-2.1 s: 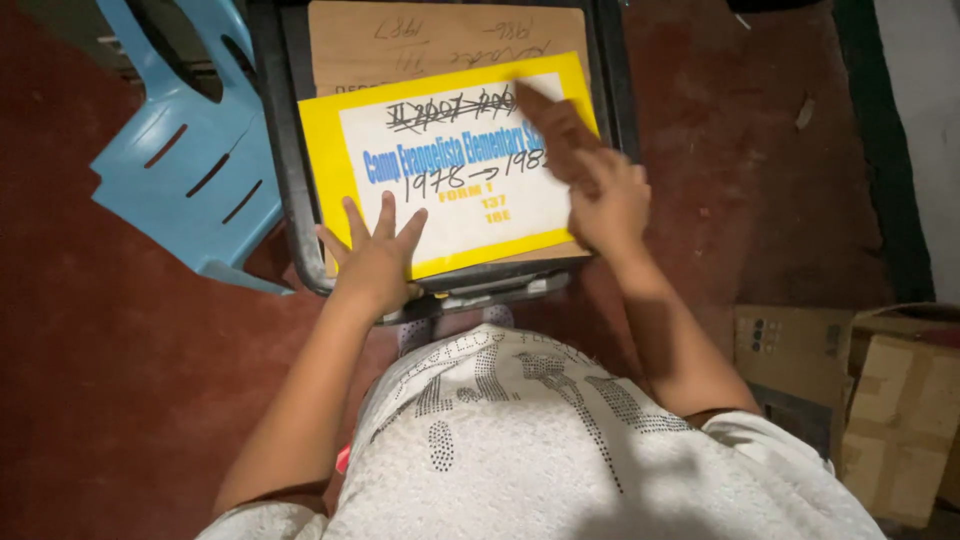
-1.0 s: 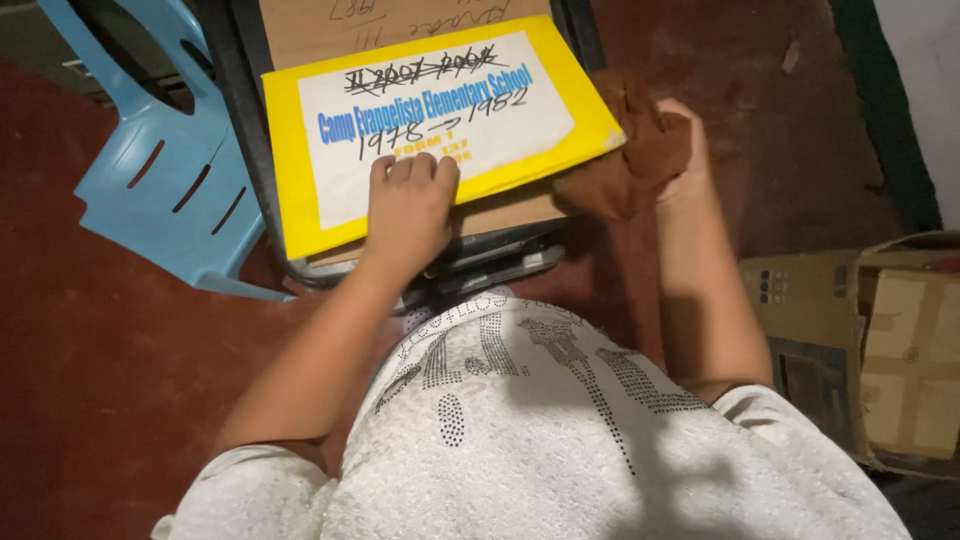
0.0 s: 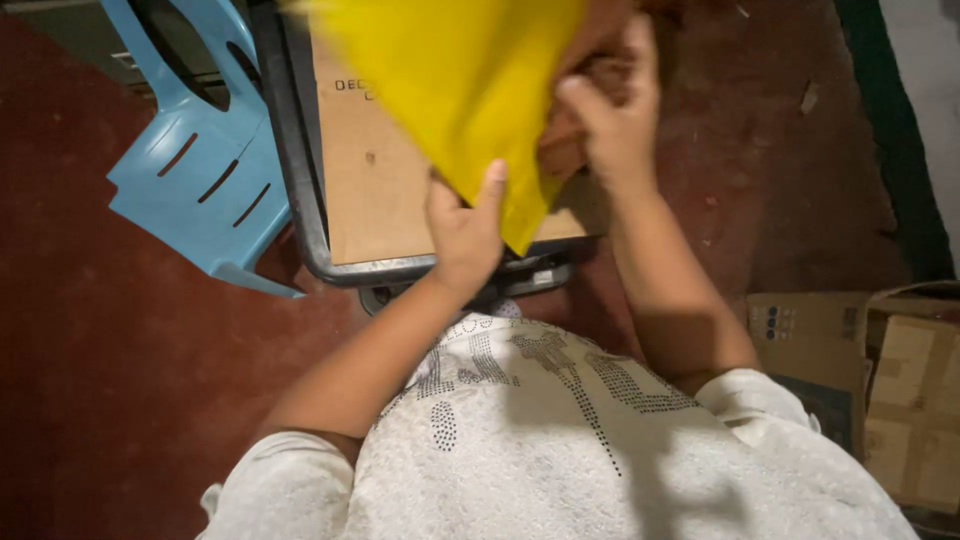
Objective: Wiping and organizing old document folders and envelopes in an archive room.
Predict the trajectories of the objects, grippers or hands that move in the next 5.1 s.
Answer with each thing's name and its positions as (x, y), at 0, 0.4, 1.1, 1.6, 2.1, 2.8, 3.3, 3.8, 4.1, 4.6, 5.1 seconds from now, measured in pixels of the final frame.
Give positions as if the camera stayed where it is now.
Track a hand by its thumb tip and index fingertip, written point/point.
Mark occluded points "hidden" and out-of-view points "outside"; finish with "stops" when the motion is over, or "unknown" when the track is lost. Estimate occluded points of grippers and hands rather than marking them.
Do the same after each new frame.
yellow envelope with white label: (468, 83) (423, 143) (436, 153) (441, 158) (465, 155) (466, 146) (469, 149) (461, 137) stops
brown wiping cloth: (588, 98) (453, 145) (486, 163) (569, 196) (429, 194) (671, 193) (541, 189) (485, 184) (551, 173) (497, 206) (399, 219)
left hand: (494, 158)/(483, 146) (412, 204)/(400, 194) (418, 240)/(423, 263) (318, 191)/(285, 165) (361, 222)/(358, 193) (472, 219)/(469, 222) (468, 206)/(472, 212) (463, 205)/(456, 206) (395, 231)/(397, 229) (393, 222)/(397, 222) (393, 218)/(392, 225)
right hand: (557, 83)/(591, 40) (473, 186)/(456, 157) (497, 198)/(489, 163) (547, 223)/(577, 184) (393, 239)/(375, 207) (673, 187)/(699, 179) (546, 230)/(541, 211) (486, 249)/(482, 226) (538, 235)/(532, 216) (513, 240)/(506, 230) (413, 272)/(405, 262)

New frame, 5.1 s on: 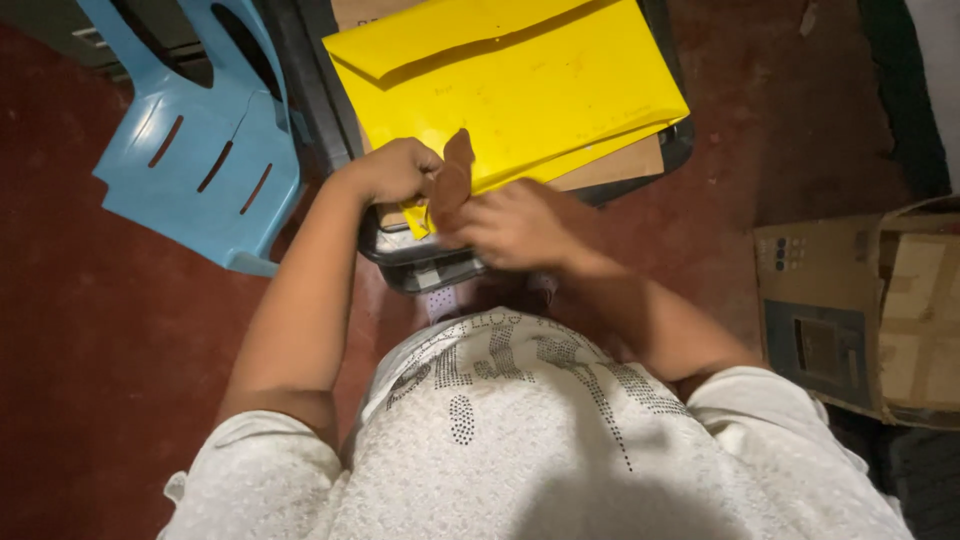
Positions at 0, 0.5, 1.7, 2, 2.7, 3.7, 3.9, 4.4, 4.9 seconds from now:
yellow envelope with white label: (506, 98) (480, 95) (470, 101) (455, 99) (464, 92) (497, 78) (496, 78) (494, 85) (491, 74)
brown wiping cloth: (454, 187) (669, 143) (600, 47) (611, 30) (632, 81) (502, 106) (476, 127) (384, 87) (506, 145)
left hand: (437, 188)/(436, 195) (378, 180)/(377, 174) (596, 131)/(573, 133) (592, 124)/(591, 129) (601, 125)/(602, 99) (398, 153)/(389, 144) (466, 194)/(429, 159) (473, 198)/(439, 175) (445, 229)/(427, 179)
right hand: (475, 242)/(465, 233) (689, 159)/(701, 134) (592, 43)/(588, 7) (611, 82)/(602, 56) (616, 109)/(620, 94) (511, 160)/(496, 126) (495, 149)/(476, 124) (373, 106)/(346, 94) (525, 142)/(506, 129)

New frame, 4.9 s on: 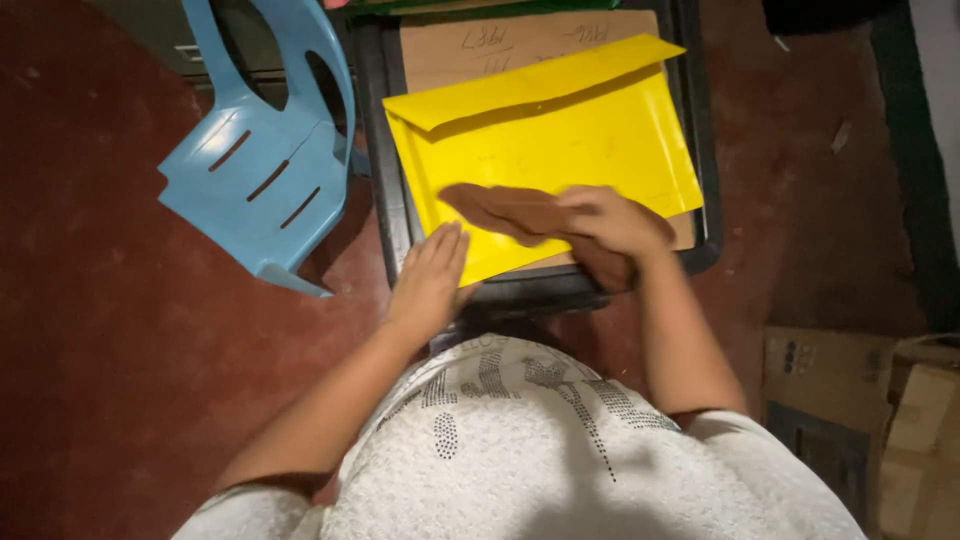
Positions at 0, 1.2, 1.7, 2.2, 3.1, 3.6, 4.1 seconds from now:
yellow envelope with white label: (546, 156) (532, 166) (535, 171) (543, 155) (522, 146) (522, 141) (534, 133)
brown wiping cloth: (547, 219) (603, 92) (640, 92) (625, 119) (526, 175) (515, 183) (707, 156)
left hand: (477, 285)/(470, 237) (469, 180)/(466, 149) (464, 140)/(451, 93) (463, 118)/(464, 79) (504, 227)/(500, 234) (480, 230)/(483, 222) (474, 208)/(489, 192)
right hand: (566, 220)/(550, 205) (569, 63)/(571, 93) (634, 87)/(629, 63) (612, 118)/(612, 78) (546, 188)/(527, 175) (504, 204)/(487, 186) (697, 142)/(748, 110)

